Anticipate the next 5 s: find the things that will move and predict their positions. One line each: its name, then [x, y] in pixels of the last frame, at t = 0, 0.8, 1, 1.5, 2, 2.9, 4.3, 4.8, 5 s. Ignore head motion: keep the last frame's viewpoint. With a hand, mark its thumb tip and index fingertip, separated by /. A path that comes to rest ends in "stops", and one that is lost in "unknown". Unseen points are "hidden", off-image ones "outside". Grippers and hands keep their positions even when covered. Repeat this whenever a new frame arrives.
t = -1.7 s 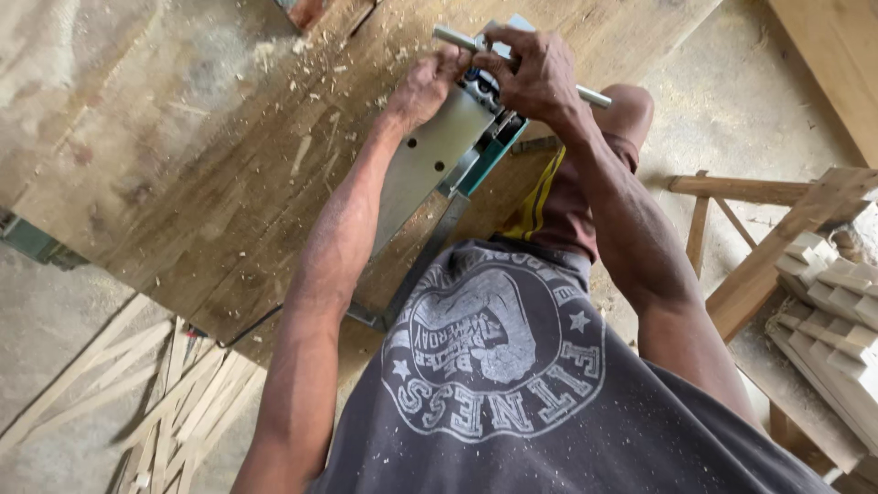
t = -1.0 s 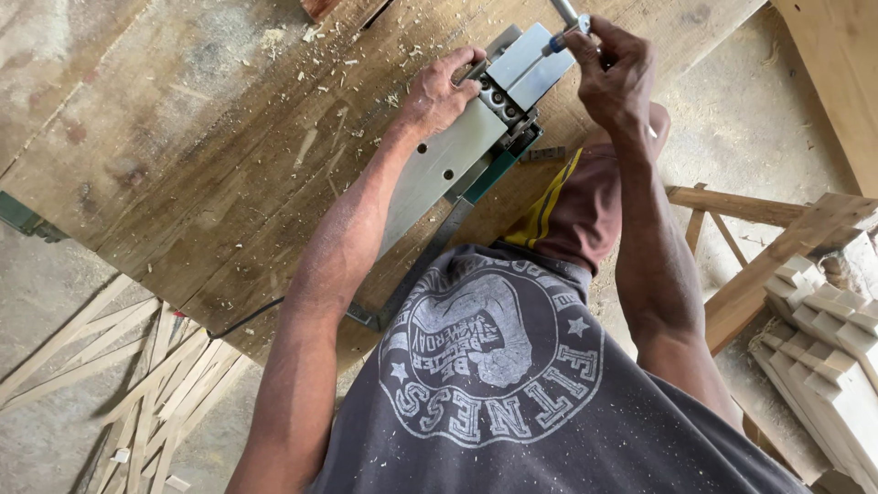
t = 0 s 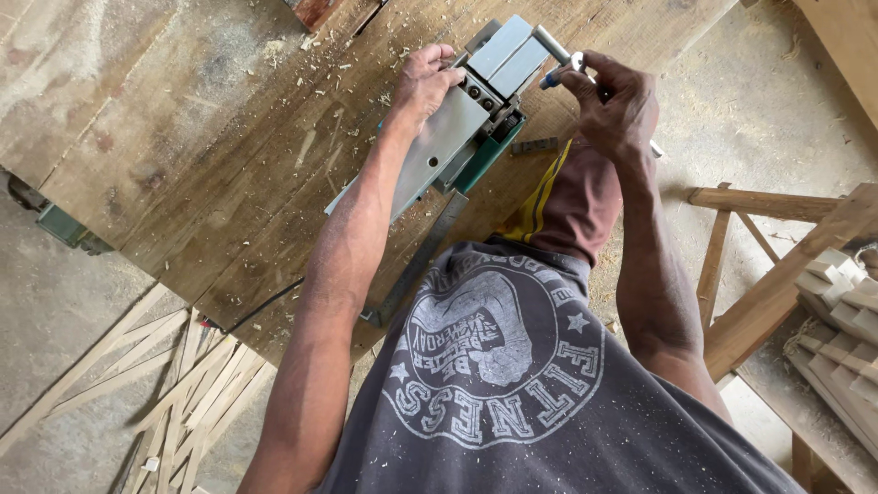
metal T-handle socket wrench: [598, 91] [530, 91] [526, 82] [518, 61] [476, 127] [458, 114] [643, 60] [710, 38] [741, 28]
teal and silver electric planer: [439, 137] [447, 140] [456, 135] [471, 143] [414, 180] [401, 190] [475, 113] [474, 96] [471, 101]
left hand: [461, 73]/[455, 53] [459, 72]/[451, 65] [469, 63]/[460, 61] [483, 67]/[478, 61] [432, 107]/[436, 89] [402, 100]/[412, 93] [477, 183]/[448, 127] [482, 157]/[456, 105] [487, 160]/[461, 101]
right hand: [566, 74]/[566, 69] [510, 82]/[513, 67] [510, 77]/[515, 61] [498, 79]/[508, 66] [466, 125]/[463, 108] [503, 146]/[491, 130] [604, 28]/[597, 43] unknown

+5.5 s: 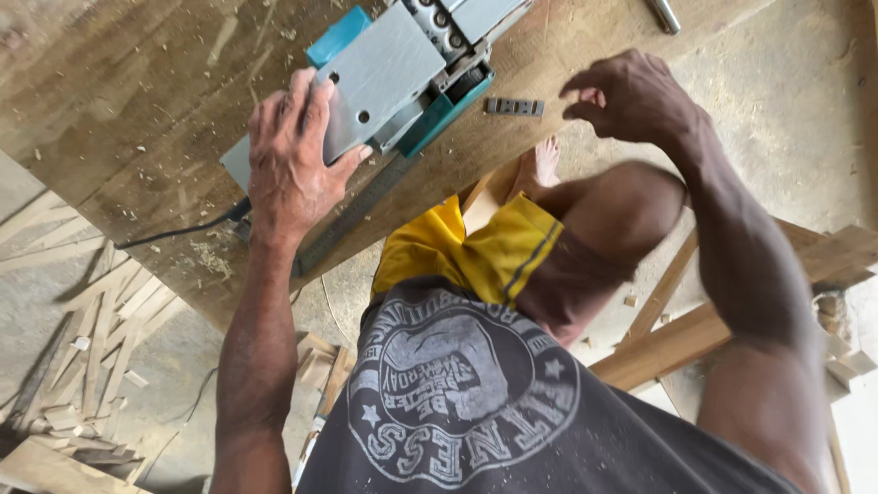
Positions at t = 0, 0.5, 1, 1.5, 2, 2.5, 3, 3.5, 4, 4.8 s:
teal and silver electric planer: [380, 85] [369, 100] [343, 112] [343, 112] [343, 112] [337, 109] [274, 120] [290, 111] [311, 114] [323, 102]
small slotted metal blade plate: [513, 106] [496, 109] [480, 133] [489, 100] [469, 69] [425, 80] [325, 44] [345, 33] [430, 39] [422, 32]
left hand: [364, 156]/[325, 81] [366, 197]/[329, 131] [337, 209]/[311, 162] outside [57, 105]/[71, 80] [344, 40]/[332, 30] [376, 116]/[372, 100] [404, 130]/[396, 113] [395, 130]/[389, 115] [397, 120]/[399, 99]
right hand: [566, 106]/[562, 91] [518, 134]/[514, 97] [483, 143]/[494, 135] [460, 110]/[464, 90] [447, 54]/[446, 44] [435, 80]/[432, 75] [393, 63]/[391, 56] [422, 76]/[424, 71] [467, 67]/[459, 65] [451, 46]/[445, 44]

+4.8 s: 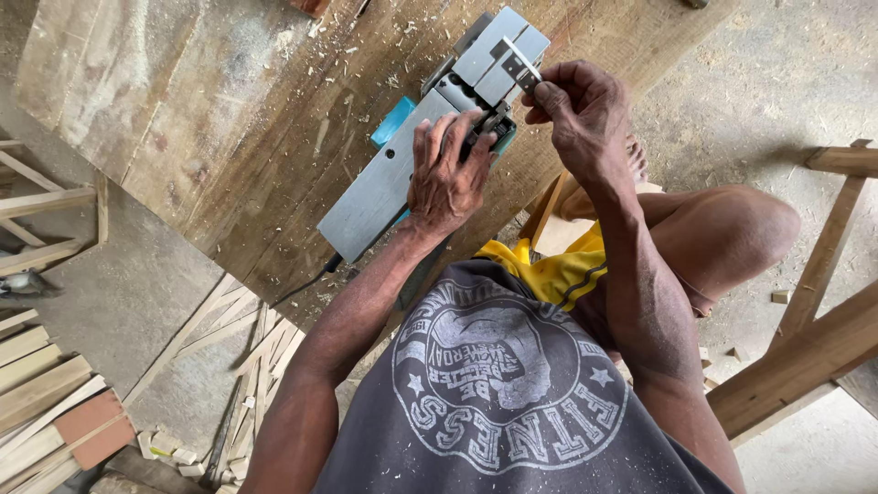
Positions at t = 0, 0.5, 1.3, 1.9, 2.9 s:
teal and silver electric planer: [425, 140] [423, 138] [444, 137] [453, 143] [462, 146]
small slotted metal blade plate: [519, 66] [510, 71] [504, 92] [491, 91] [486, 97]
left hand: [488, 156]/[490, 136] [489, 158]/[481, 142] [462, 81]/[460, 81] [470, 80]/[465, 87] [467, 78]/[464, 79]
right hand: [540, 81]/[536, 80] [538, 81]/[531, 79] [530, 100]/[525, 101] [510, 104]/[510, 98] [506, 115]/[500, 112]

